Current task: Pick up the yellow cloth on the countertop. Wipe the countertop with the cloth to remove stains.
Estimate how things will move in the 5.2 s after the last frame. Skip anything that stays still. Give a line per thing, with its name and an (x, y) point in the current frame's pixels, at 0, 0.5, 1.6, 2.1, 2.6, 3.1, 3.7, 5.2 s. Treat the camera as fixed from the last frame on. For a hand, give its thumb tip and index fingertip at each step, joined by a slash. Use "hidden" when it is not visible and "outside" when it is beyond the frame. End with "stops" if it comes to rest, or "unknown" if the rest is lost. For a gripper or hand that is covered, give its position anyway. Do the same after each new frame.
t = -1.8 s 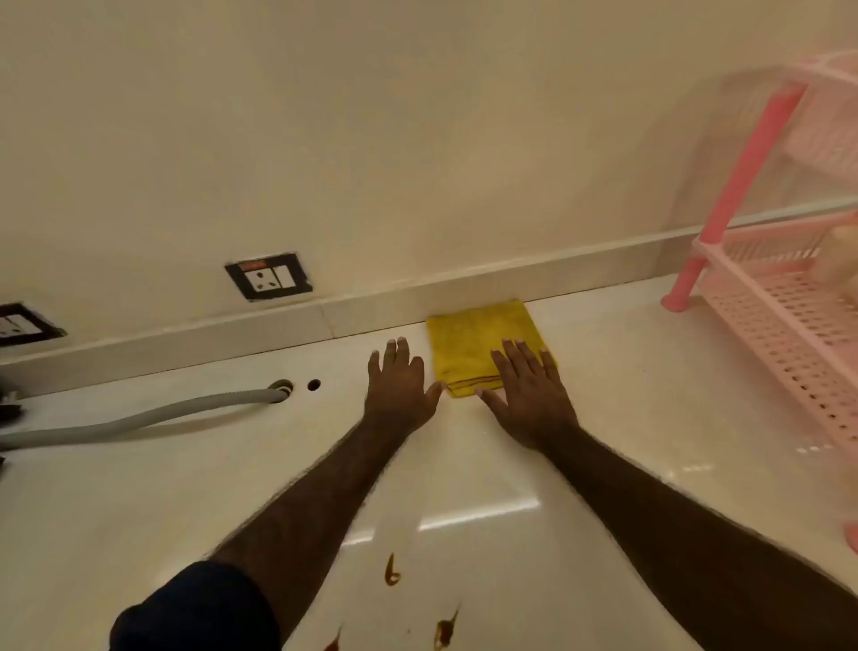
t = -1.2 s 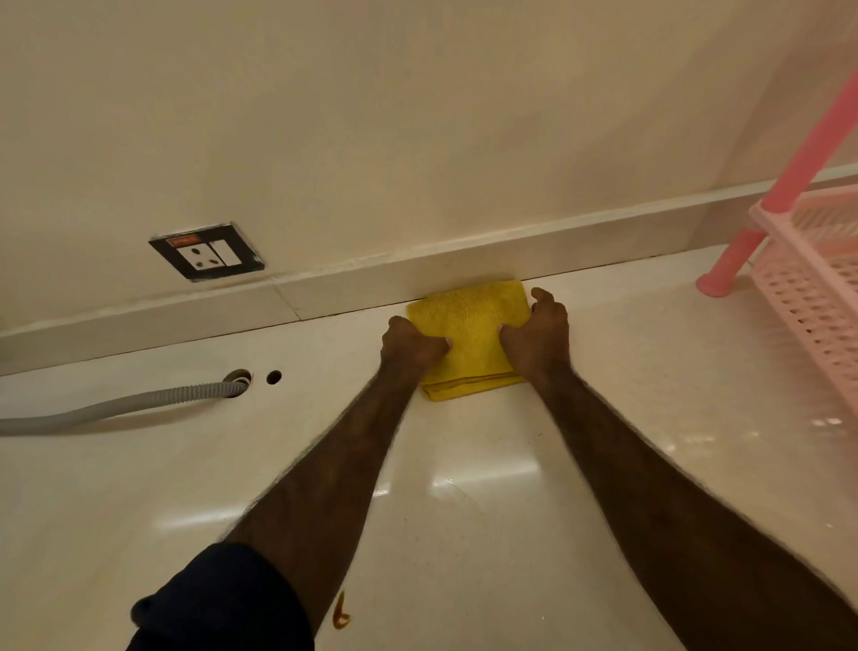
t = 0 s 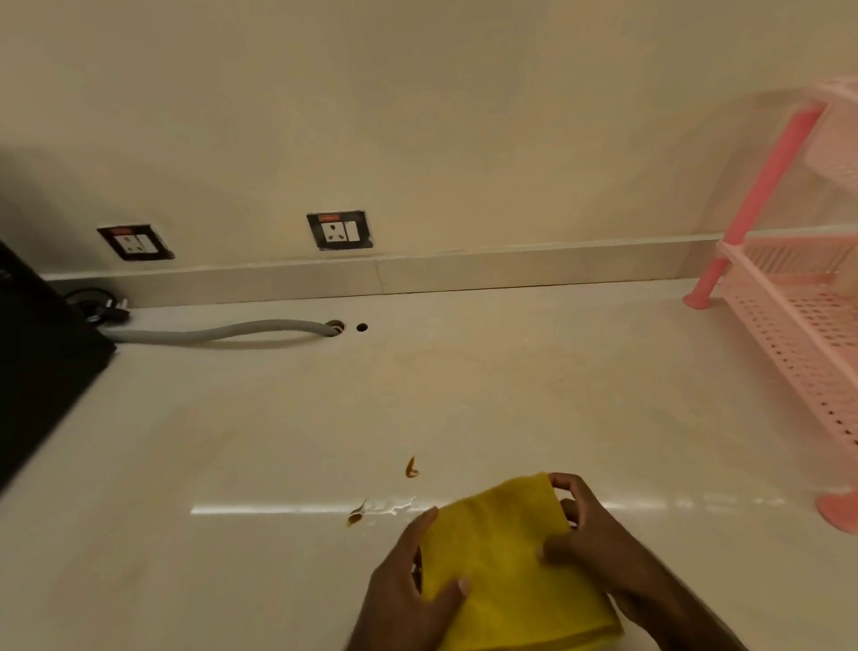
folded yellow cloth: (513, 570) (491, 596) (470, 591) (466, 477) (469, 563) (349, 575) (495, 548) (451, 483)
left hand: (470, 573)/(433, 503) (485, 606)/(477, 548) (448, 593)/(432, 530) (447, 493)/(428, 457) (450, 571)/(424, 517) (334, 590)/(313, 546) (471, 545)/(454, 488) (437, 493)/(424, 449)
right hand: (538, 555)/(539, 488) (505, 571)/(510, 535) (460, 589)/(473, 526) (451, 470)/(460, 431) (461, 555)/(459, 500) (337, 564)/(339, 508) (482, 532)/(504, 490) (450, 479)/(466, 437)

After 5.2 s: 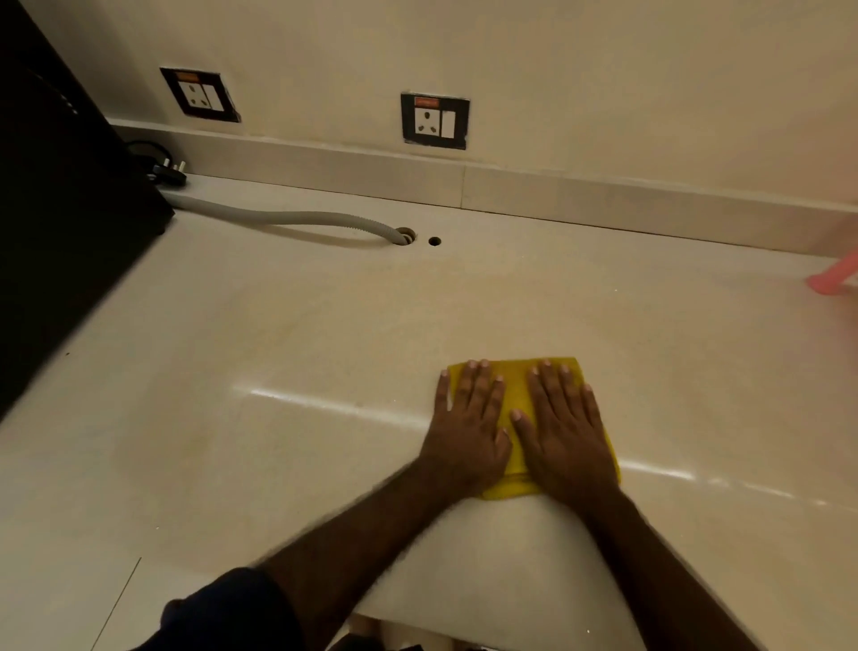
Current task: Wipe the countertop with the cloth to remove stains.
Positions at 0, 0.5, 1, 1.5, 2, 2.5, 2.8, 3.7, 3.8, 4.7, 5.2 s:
folded yellow cloth: (526, 424) (469, 402) (382, 482) (532, 446) (586, 513) (383, 472) (388, 528) (547, 544) (504, 506) (434, 543) (629, 604)
left hand: (504, 429)/(495, 383) (438, 404)/(422, 370) (364, 502)/(327, 461) (526, 458)/(495, 412) (559, 506)/(552, 448) (355, 490)/(337, 440) (366, 541)/(340, 487) (508, 532)/(508, 471) (471, 502)/(470, 446) (426, 570)/(395, 501) (619, 603)/(599, 515)
right hand: (522, 419)/(541, 381) (452, 394)/(468, 356) (371, 479)/(367, 428) (536, 444)/(541, 399) (576, 500)/(599, 457) (369, 478)/(384, 425) (380, 529)/(387, 469) (523, 542)/(562, 489) (483, 507)/(523, 458) (438, 553)/(445, 489) (635, 616)/(669, 554)

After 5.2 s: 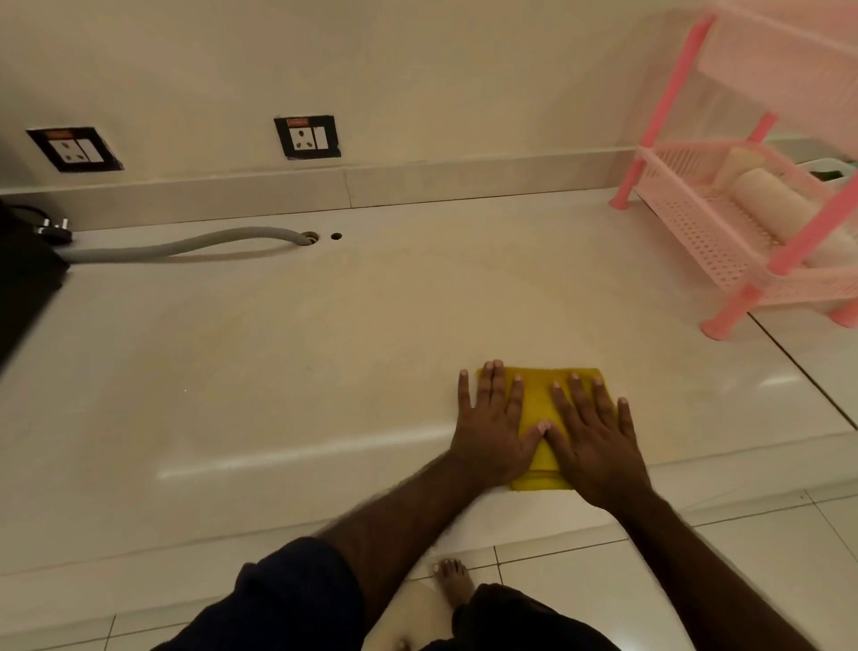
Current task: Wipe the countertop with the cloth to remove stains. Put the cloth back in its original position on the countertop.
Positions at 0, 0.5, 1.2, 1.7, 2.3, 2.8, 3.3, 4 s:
folded yellow cloth: (548, 427) (508, 330) (300, 371) (367, 407) (462, 459) (463, 463) (453, 426) (471, 270)
left hand: (541, 426)/(513, 380) (487, 331)/(469, 299) (275, 385)/(236, 371) (359, 415)/(319, 392) (446, 465)/(413, 415) (418, 436)/(379, 406) (408, 368)/(401, 369) (429, 260)/(416, 247)
right hand: (552, 429)/(564, 385) (500, 325)/(511, 297) (286, 379)/(286, 346) (369, 410)/(366, 368) (454, 463)/(464, 407) (486, 435)/(519, 416) (486, 393)/(491, 382) (500, 248)/(509, 225)

